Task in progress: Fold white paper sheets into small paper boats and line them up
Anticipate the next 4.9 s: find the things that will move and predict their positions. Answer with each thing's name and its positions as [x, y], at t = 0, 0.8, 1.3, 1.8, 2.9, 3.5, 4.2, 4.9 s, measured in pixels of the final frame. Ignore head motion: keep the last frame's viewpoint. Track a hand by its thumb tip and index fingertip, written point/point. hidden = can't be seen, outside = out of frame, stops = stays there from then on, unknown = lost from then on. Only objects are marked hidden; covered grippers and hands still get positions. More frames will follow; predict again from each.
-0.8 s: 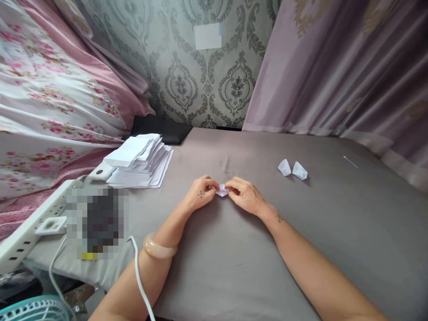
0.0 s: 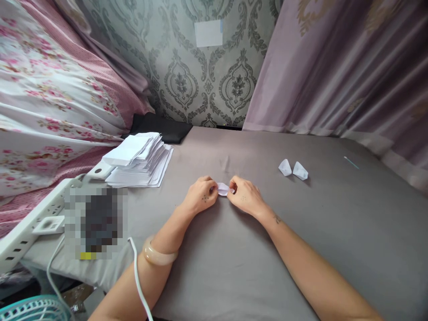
small white paper boat: [223, 189] [223, 190] [224, 185] [224, 184] [225, 183] [225, 183] [225, 188] [215, 182]
left hand: [215, 189]/[219, 191] [220, 181]/[223, 180] [223, 183]/[225, 181] [220, 186]/[223, 184] [224, 184]/[226, 180] [226, 193]/[226, 179] [221, 190]/[223, 179] [214, 181]/[218, 181]
right hand: [232, 191]/[230, 188] [226, 185]/[227, 194] [226, 182]/[225, 192] [226, 182]/[223, 189] [228, 180]/[224, 183] [228, 180]/[223, 181] [227, 191]/[222, 189] [220, 192]/[217, 185]

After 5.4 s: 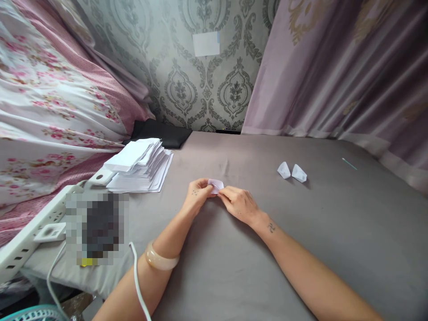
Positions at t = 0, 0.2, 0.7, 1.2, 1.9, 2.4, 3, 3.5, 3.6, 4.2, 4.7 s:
small white paper boat: [215, 186] [217, 187] [224, 179] [272, 168] [271, 167] [274, 165] [270, 167] stops
left hand: [216, 188]/[218, 183] [219, 185]/[218, 182] [217, 185]/[213, 179] [219, 184]/[214, 183] [219, 185]/[215, 184] [217, 184]/[214, 184] [177, 165]/[180, 163] [111, 173]/[116, 156] [116, 176]/[120, 157] [123, 173]/[131, 161] [113, 162]/[123, 153]
right hand: [221, 195]/[218, 197] [221, 195]/[219, 198] [229, 188]/[226, 191] [276, 176]/[270, 175] [274, 175]/[269, 173] [264, 175]/[264, 172] [225, 194]/[222, 195] [222, 193]/[221, 193] stops

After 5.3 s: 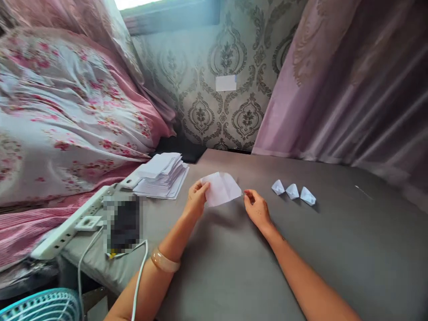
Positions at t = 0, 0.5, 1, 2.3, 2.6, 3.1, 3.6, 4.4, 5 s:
white paper sheet: [221, 188] [225, 200] [226, 200] [229, 202] [228, 201] [227, 199] [227, 194] [223, 199] [221, 199]
left hand: [210, 182]/[212, 181] [226, 216]/[235, 209] [217, 201]/[213, 206] [220, 210]/[226, 209] [220, 207]/[223, 207] [220, 202]/[218, 206] [219, 203]/[221, 204] [220, 208]/[220, 211] [221, 206]/[212, 196]
right hand: [246, 196]/[244, 193] [234, 214]/[226, 206] [237, 203]/[240, 212] [241, 208]/[236, 207] [239, 217]/[233, 207] [236, 200]/[238, 206] [237, 202]/[233, 191] [234, 203]/[234, 206] [233, 204]/[230, 203]

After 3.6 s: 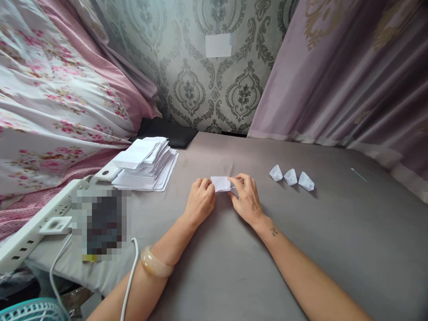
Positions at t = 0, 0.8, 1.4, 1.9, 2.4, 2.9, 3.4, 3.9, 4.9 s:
white paper sheet: [221, 184] [217, 189] stops
left hand: [213, 193]/[215, 194] [214, 198]/[214, 202] [215, 196]/[205, 185] [206, 195]/[206, 184] [202, 201]/[214, 197] [212, 195]/[211, 198] [216, 202]/[216, 203] [210, 193]/[205, 197] [209, 195]/[208, 195]
right hand: [232, 191]/[228, 179] [229, 192]/[229, 196] [228, 193]/[225, 193] [221, 202]/[217, 196] [227, 198]/[217, 194] [233, 202]/[219, 200] [233, 205]/[219, 204] [235, 205]/[219, 201] [220, 197]/[220, 183]

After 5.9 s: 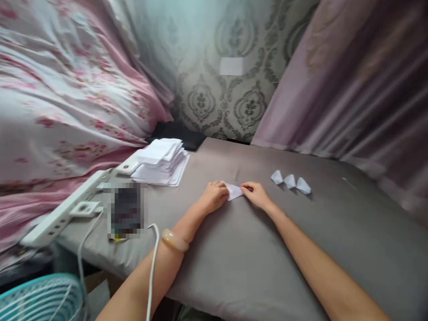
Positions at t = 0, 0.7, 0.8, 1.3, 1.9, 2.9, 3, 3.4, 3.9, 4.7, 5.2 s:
white paper sheet: [233, 191] [235, 192] [235, 193] [240, 194] [237, 194] [240, 194] [241, 194] [241, 187] [237, 188] [239, 197] [239, 198]
left hand: [230, 196]/[230, 197] [233, 198]/[237, 201] [235, 199]/[238, 202] [237, 197]/[238, 186] [233, 189]/[236, 188] [234, 194]/[238, 194] [234, 198]/[241, 192] [238, 189]/[240, 189] [239, 186]/[234, 183] [230, 190]/[232, 192] [227, 191]/[233, 195]
right hand: [243, 189]/[240, 189] [241, 192]/[240, 191] [243, 191]/[241, 191] [248, 194]/[241, 192] [240, 191]/[242, 190] [250, 192]/[249, 193] [250, 192]/[250, 192] [252, 177]/[249, 181] [244, 189]/[242, 191] [250, 195]/[245, 196] [255, 199]/[244, 199]

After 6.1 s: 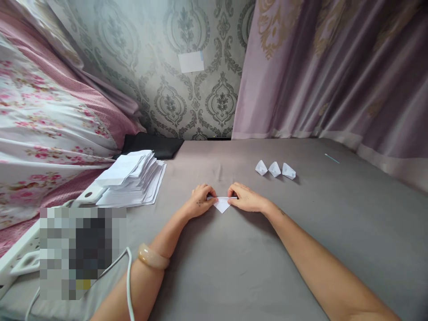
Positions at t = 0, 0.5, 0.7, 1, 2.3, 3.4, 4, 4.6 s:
white paper sheet: [221, 203] [220, 184] [221, 186] [219, 189] [214, 187] [214, 186] [210, 191] [210, 191]
left hand: [217, 198]/[215, 198] [220, 188]/[221, 189] [222, 189]/[221, 191] [215, 184]/[217, 181] [212, 185]/[215, 180] [216, 187]/[219, 182] [208, 187]/[211, 191] [211, 186]/[213, 191]
right hand: [231, 200]/[230, 199] [222, 181]/[223, 178] [221, 183]/[219, 184] [220, 185]/[216, 187] [220, 187]/[212, 179] [219, 185]/[215, 183] [220, 193]/[208, 189] [219, 193]/[211, 189]

